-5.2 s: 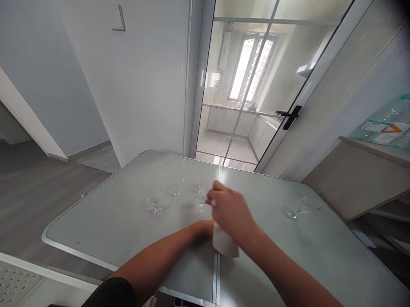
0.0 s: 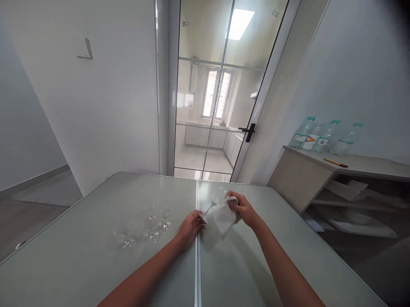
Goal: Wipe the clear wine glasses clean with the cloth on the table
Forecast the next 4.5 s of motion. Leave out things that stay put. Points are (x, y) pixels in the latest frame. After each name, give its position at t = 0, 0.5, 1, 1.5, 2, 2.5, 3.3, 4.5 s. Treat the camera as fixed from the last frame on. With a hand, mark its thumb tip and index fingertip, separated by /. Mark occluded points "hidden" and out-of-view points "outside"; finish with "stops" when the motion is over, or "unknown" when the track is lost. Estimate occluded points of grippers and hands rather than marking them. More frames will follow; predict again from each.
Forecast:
white cloth: (224, 217) (235, 218) (221, 220) (225, 226) (225, 231) (220, 229) (228, 233) (229, 230)
clear wine glass: (213, 204) (209, 219) (210, 221) (213, 224) (214, 226) (212, 228) (216, 233) (217, 227)
left hand: (202, 213)/(205, 217) (213, 224)/(212, 219) (212, 228)/(209, 215) (215, 231)/(213, 220) (216, 232)/(214, 232) (216, 232)/(215, 234) (213, 233)/(212, 243) (216, 234)/(219, 229)
right hand: (224, 203)/(225, 204) (242, 205)/(239, 208) (222, 220)/(218, 210) (226, 218)/(218, 211) (226, 216)/(216, 215) (222, 218)/(212, 217) (225, 223)/(218, 220) (226, 219)/(223, 214)

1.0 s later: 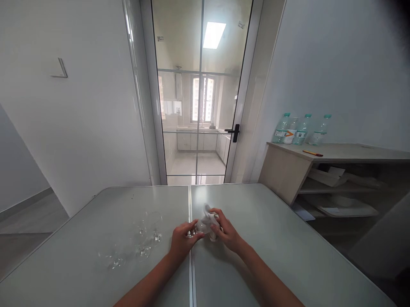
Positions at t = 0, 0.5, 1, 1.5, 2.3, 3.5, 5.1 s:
white cloth: (211, 224) (214, 230) (215, 235) (210, 234) (218, 237) (218, 234) (215, 239)
clear wine glass: (202, 227) (205, 229) (206, 232) (204, 234) (208, 238) (209, 233) (207, 244)
left hand: (204, 235)/(201, 222) (206, 237)/(205, 226) (207, 238)/(206, 238) (207, 238)/(207, 240) (203, 239)/(204, 250) (206, 240)/(210, 234) (204, 244)/(200, 250)
right hand: (211, 225)/(208, 215) (214, 221)/(207, 216) (214, 220)/(206, 220) (210, 222)/(202, 223) (213, 227)/(207, 225) (215, 223)/(212, 219) (224, 213)/(216, 229)

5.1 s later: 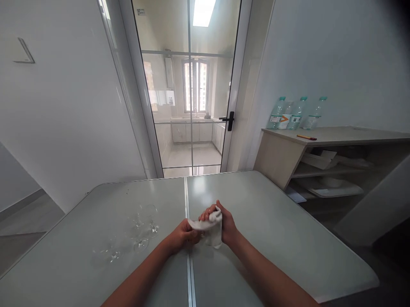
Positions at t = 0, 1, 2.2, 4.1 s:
white cloth: (211, 227) (201, 219) (200, 235) (213, 233)
clear wine glass: (204, 232) (198, 228) (193, 221) (195, 222)
left hand: (201, 232)/(197, 238) (204, 230)/(199, 237) (201, 225)/(193, 203) (199, 231)/(195, 211)
right hand: (219, 202)/(211, 217) (201, 219)/(199, 224) (205, 207)/(196, 207) (206, 219)/(208, 224)

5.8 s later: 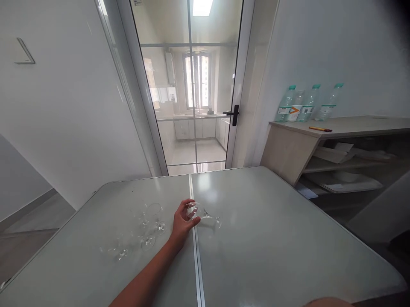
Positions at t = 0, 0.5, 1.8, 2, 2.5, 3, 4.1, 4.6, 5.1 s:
white cloth: hidden (301, 226) (225, 203) (221, 205) (223, 203) (211, 220) (242, 207) (185, 220) (186, 207)
clear wine glass: (202, 215) (199, 211) (200, 211) (200, 212) (201, 211) (202, 217) (236, 193) stops
clear wine glass: (157, 218) (157, 218) (157, 218) (157, 218) (157, 218) (157, 218) (157, 218) (157, 218) (172, 215)
left hand: (199, 218)/(193, 202) (196, 213)/(189, 202) (202, 217)/(193, 207) (203, 218)/(193, 207) (203, 217)/(192, 205) (205, 220)/(196, 205) (202, 215)/(201, 211) unknown

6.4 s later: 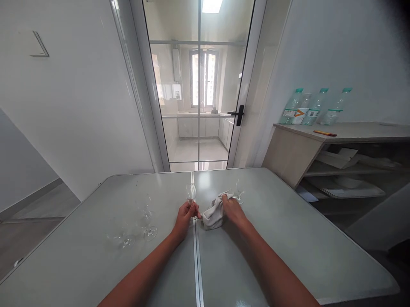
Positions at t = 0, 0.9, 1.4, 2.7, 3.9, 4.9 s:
white cloth: (213, 213) (216, 214) (213, 213) (211, 212) (209, 206) (221, 196)
clear wine glass: (192, 200) (209, 214) (208, 214) (206, 215) (205, 209) (207, 208)
left hand: (196, 204)/(198, 211) (208, 221)/(202, 228) (209, 220)/(207, 228) (209, 222)/(203, 230) (205, 215)/(199, 223) (204, 215)/(198, 224)
right hand: (222, 191)/(220, 201) (226, 199)/(211, 205) (217, 217)/(208, 207) (208, 216)/(204, 206) (209, 198)/(206, 196) (231, 186)/(227, 185)

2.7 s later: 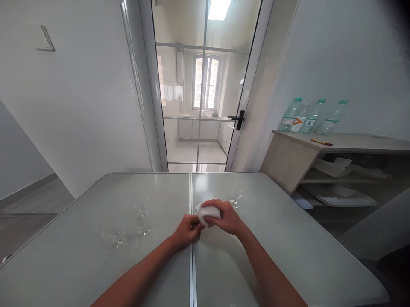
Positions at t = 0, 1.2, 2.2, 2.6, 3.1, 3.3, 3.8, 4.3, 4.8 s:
white cloth: (209, 214) (207, 208) (219, 198) (204, 206) (203, 205) (206, 204) (209, 208) (208, 194) (204, 209)
clear wine glass: (204, 217) (203, 211) (205, 210) (196, 204) (199, 209) (202, 211) (206, 212) (196, 207) (201, 214)
left hand: (206, 224)/(200, 232) (202, 217)/(197, 225) (202, 217)/(195, 226) (196, 209)/(193, 219) (199, 214)/(195, 223) (201, 219)/(194, 228) (204, 226)/(196, 231) (198, 211)/(195, 221) (203, 222)/(197, 230)
right hand: (206, 218)/(202, 208) (208, 200)/(204, 198) (230, 189)/(226, 188) (213, 195)/(206, 193) (215, 194)/(205, 192) (220, 191)/(208, 191) (219, 195)/(208, 204) (205, 205)/(203, 190) (200, 208)/(198, 214)

